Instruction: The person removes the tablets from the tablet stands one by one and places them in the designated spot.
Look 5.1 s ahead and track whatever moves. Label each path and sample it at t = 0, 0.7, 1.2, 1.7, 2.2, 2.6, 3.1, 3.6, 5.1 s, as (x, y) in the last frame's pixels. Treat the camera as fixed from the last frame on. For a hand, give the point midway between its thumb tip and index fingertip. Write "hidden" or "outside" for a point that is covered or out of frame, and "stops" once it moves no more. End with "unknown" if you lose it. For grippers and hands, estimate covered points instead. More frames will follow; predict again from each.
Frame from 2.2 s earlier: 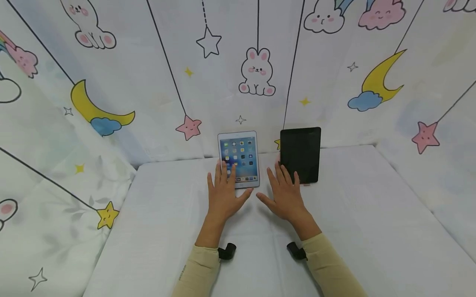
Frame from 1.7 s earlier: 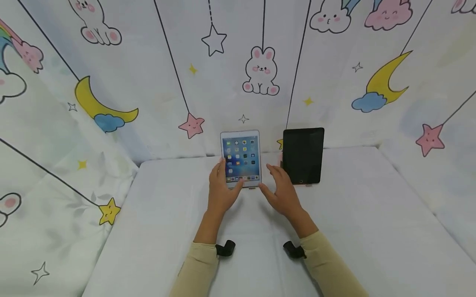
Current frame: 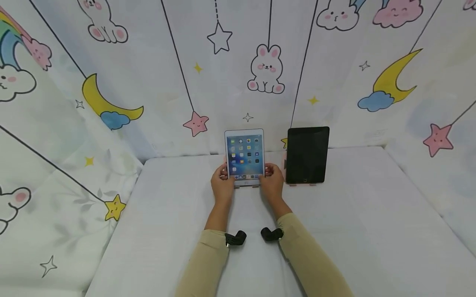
white tablet: (245, 158) (243, 155) (230, 151) (206, 157) (199, 169) (201, 175) (201, 177) (201, 178) (201, 181)
left hand: (231, 171) (228, 170) (214, 165) (189, 171) (181, 180) (182, 185) (183, 186) (183, 187) (183, 192)
right hand: (264, 170) (263, 169) (251, 165) (227, 170) (218, 180) (218, 184) (218, 186) (217, 187) (215, 190)

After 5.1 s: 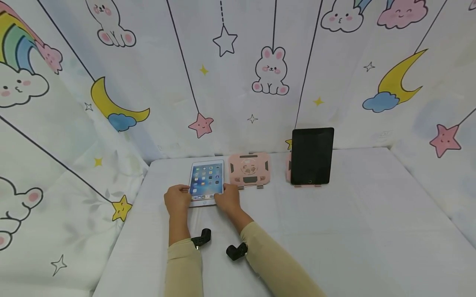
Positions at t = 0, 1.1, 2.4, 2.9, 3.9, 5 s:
left hand: (188, 193) (195, 174) (291, 169) (295, 173) stops
right hand: (220, 191) (225, 178) (336, 166) (332, 171) stops

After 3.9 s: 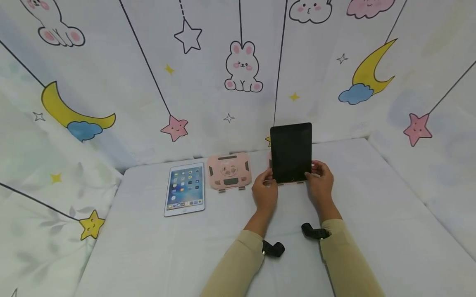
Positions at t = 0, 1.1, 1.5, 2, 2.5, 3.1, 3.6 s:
black tablet: (292, 153) (291, 153) (292, 152) (312, 148) (341, 157) (337, 171) (334, 171)
left hand: (275, 174) (276, 175) (277, 173) (297, 170) (326, 177) (328, 187) (326, 185)
right hand: (311, 168) (311, 169) (311, 168) (334, 164) (365, 169) (362, 177) (360, 175)

